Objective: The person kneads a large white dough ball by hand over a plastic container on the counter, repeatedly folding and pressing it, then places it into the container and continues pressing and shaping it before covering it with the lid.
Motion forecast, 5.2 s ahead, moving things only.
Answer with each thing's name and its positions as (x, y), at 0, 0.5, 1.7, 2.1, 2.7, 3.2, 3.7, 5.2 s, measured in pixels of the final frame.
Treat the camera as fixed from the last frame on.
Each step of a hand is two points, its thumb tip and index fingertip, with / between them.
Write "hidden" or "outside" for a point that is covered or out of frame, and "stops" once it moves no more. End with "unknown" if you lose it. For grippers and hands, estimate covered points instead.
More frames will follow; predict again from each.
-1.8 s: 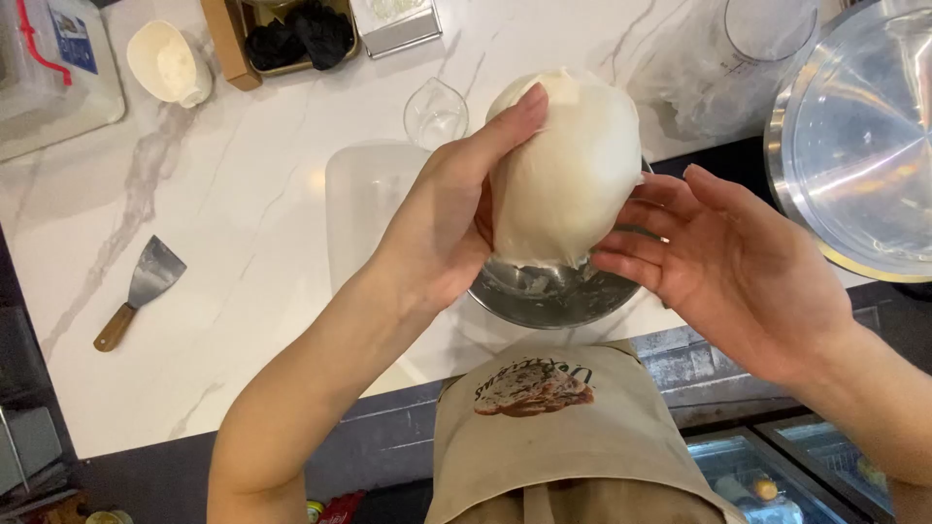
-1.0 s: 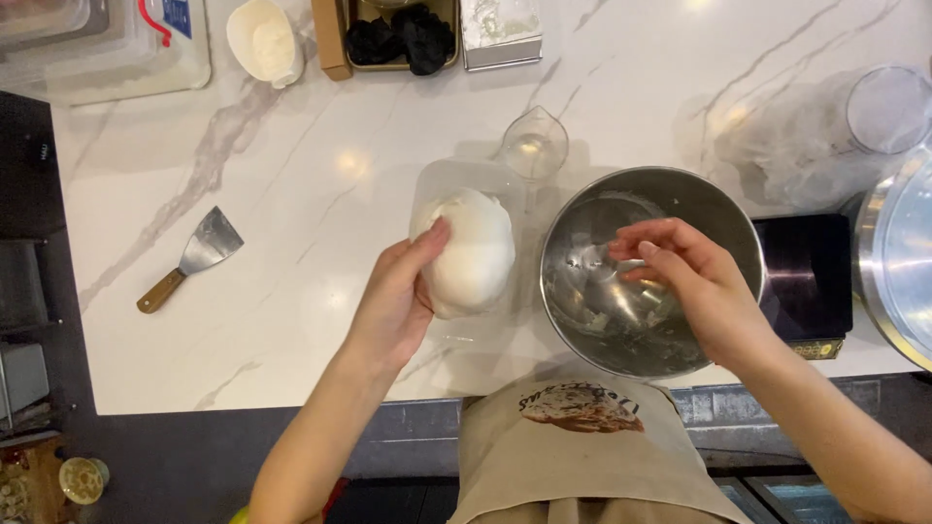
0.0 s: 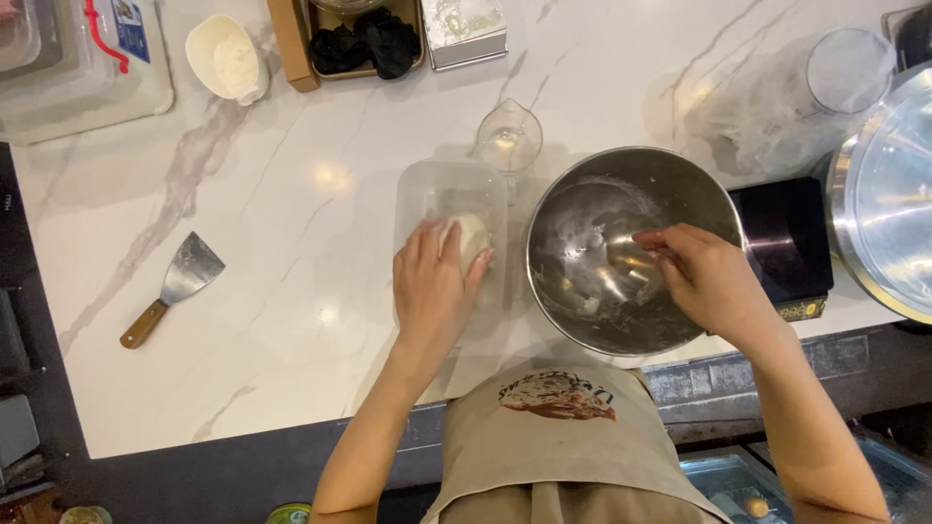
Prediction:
white dough ball: (465, 245) (488, 256) (488, 256) (488, 256) (488, 256) (488, 256) hidden (431, 259)
stainless steel mixing bowl: (635, 250) (636, 249) (638, 254) (638, 254) (643, 253) (643, 254) (651, 247) (637, 200)
left hand: (491, 256)/(455, 226) (581, 300)/(590, 296) (594, 317)/(615, 307) (591, 317)/(587, 304) (592, 311)/(600, 301) (599, 314)/(599, 306) (611, 268)/(606, 247) (435, 304)/(436, 281)
right hand: (658, 260)/(642, 240) (673, 246)/(681, 211) (677, 242)/(691, 206) (682, 241)/(693, 206) (684, 241)/(696, 206) (687, 239)/(698, 206) (715, 235)/(721, 200) (456, 338)/(437, 318)

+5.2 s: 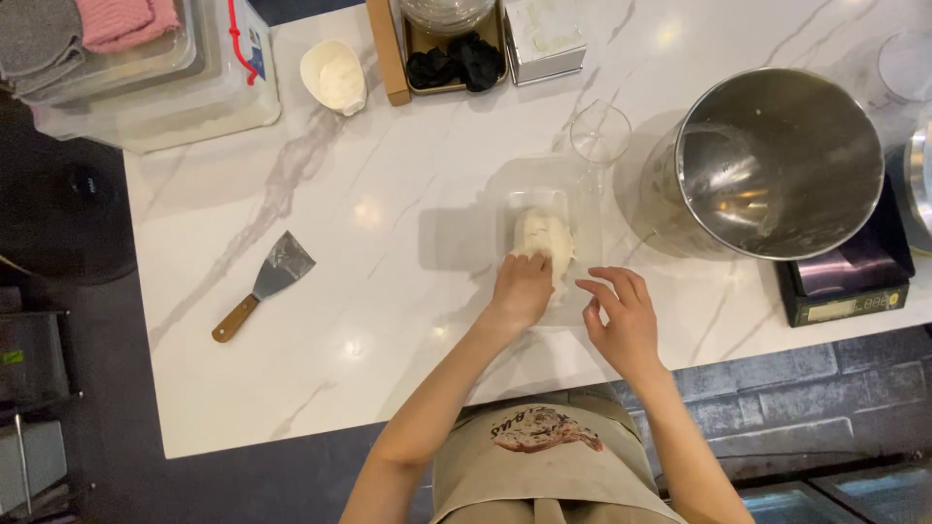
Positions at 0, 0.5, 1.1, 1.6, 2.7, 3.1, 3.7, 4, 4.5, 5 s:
white dough ball: (543, 243) (554, 270) (554, 270) (554, 270) (554, 270) (554, 270) (548, 267) (554, 264) (548, 261) (547, 259)
left hand: (546, 286)/(545, 265) (547, 235)/(550, 219) (591, 95)/(591, 94) (590, 139)/(596, 144) (616, 149)/(629, 144) (572, 231)/(576, 213) (541, 245)/(530, 243) (550, 253)/(532, 245) (546, 258)/(534, 262) (544, 265)/(528, 259)
right hand: (594, 302)/(580, 282) (609, 191)/(598, 169) (574, 143)/(569, 148) (633, 105)/(623, 87) (641, 140)/(650, 100) (581, 295)/(577, 272) (552, 254)/(571, 225) (556, 261)/(568, 256) (565, 255)/(567, 246) (560, 254)/(573, 251)

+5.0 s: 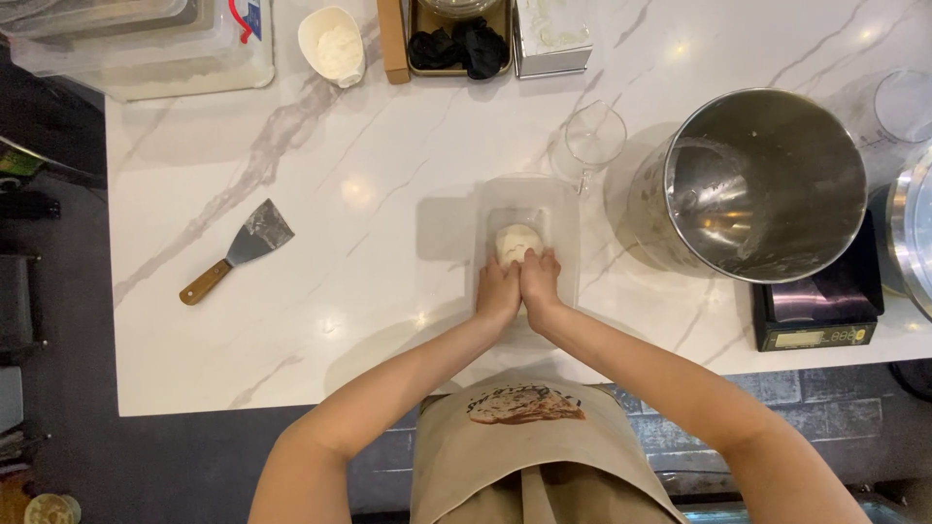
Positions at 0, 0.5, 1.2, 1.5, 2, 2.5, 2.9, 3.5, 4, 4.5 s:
white dough ball: (518, 255) (525, 261) (524, 266) (525, 262) (532, 266) (540, 265) (542, 265) (542, 261) stops
left hand: (515, 261)/(501, 254) (533, 258)/(521, 287) (527, 243)/(530, 263) (534, 255)/(530, 270) (524, 260)/(532, 267) (529, 262)/(537, 270) (521, 264)/(535, 264) (525, 259)/(534, 257) (530, 261)/(529, 254) (537, 276)/(527, 252)
right hand: (532, 251)/(547, 250) (537, 256)/(531, 261) (531, 278)/(549, 277) (547, 259)/(537, 267) (571, 259)/(539, 257) (566, 265)/(539, 266) (576, 258)/(547, 266) (570, 260)/(552, 264) (563, 273)/(559, 261) (576, 276)/(598, 263)

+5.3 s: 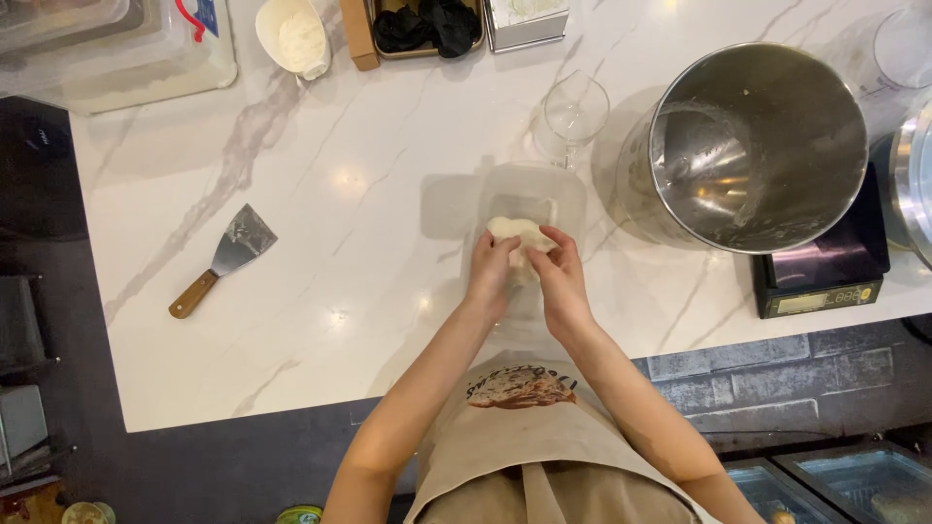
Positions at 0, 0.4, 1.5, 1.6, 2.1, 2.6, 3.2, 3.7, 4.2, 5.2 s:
white dough ball: (520, 240) (514, 255) (530, 287) (530, 287) (531, 289) (528, 290) (538, 295) (533, 283) (539, 285) (548, 278)
left hand: (515, 240)/(514, 229) (510, 308)/(507, 272) (525, 291)/(503, 262) (518, 291)/(499, 265) (520, 275)/(511, 278) (538, 281)/(523, 281) (552, 290)/(534, 288) (519, 252)/(529, 261) (528, 265)/(534, 273) (550, 299)/(548, 286)
right hand: (532, 251)/(543, 228) (562, 228)/(559, 201) (568, 301)/(584, 270) (566, 295)/(575, 283) (555, 274)/(546, 281) (543, 266)/(543, 273) (555, 259)/(553, 275) (555, 281)/(553, 288) (560, 275)/(542, 282) (563, 288)/(564, 278)

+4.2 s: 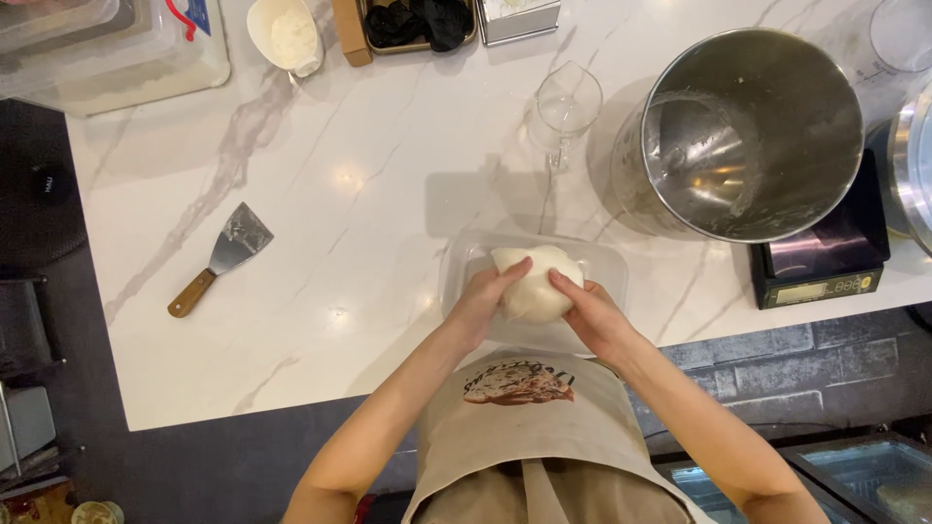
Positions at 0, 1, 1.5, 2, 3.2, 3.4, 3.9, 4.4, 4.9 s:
left hand: (523, 262)/(531, 271) (546, 296)/(545, 284) (542, 272)/(545, 274) (536, 268)/(543, 283) (516, 295)/(501, 276) (520, 300)/(499, 254) (540, 299)/(516, 283) (530, 296)/(501, 258) (528, 301)/(493, 270)
right hand: (556, 273)/(539, 280) (559, 285)/(560, 275) (564, 288)/(551, 285) (571, 273)/(554, 290) (553, 271)/(579, 276) (551, 300)/(577, 289) (569, 256)/(552, 254) (557, 295)/(568, 290) (601, 239)/(581, 235)

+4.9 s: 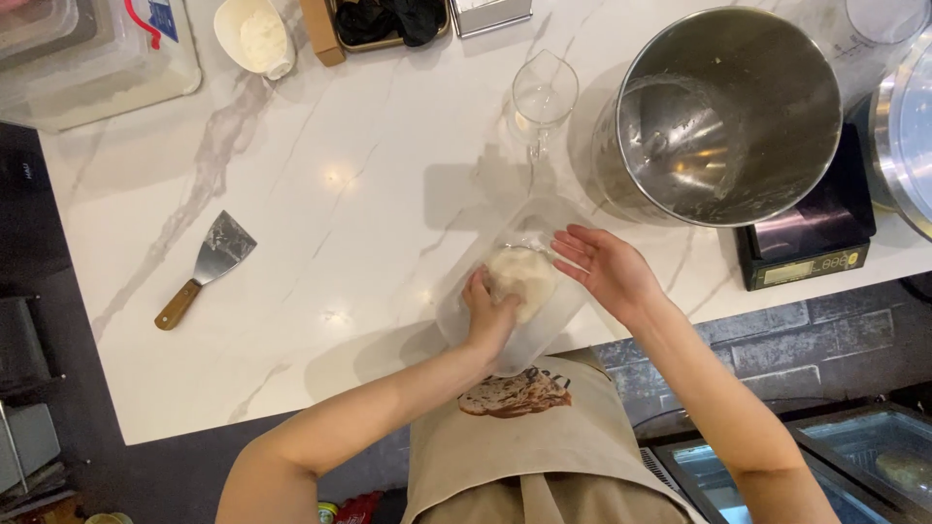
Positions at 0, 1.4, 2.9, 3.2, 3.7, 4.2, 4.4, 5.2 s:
white dough ball: (518, 281) (518, 270) (527, 275) (529, 279) (542, 272) (549, 265) (544, 260) (555, 268)
left hand: (517, 297)/(480, 267) (524, 272)/(488, 264) (527, 257)/(530, 260) (528, 257)/(526, 255) (515, 234)/(526, 245) (556, 285)/(551, 266) (542, 275)/(547, 266) (555, 265)/(538, 233)
right hand: (586, 231)/(566, 227) (526, 293)/(544, 276) (551, 300)/(574, 254) (564, 271)/(535, 267) (542, 277)/(535, 271) (561, 260)/(548, 264) (551, 268)/(555, 241) (554, 315)/(545, 256)

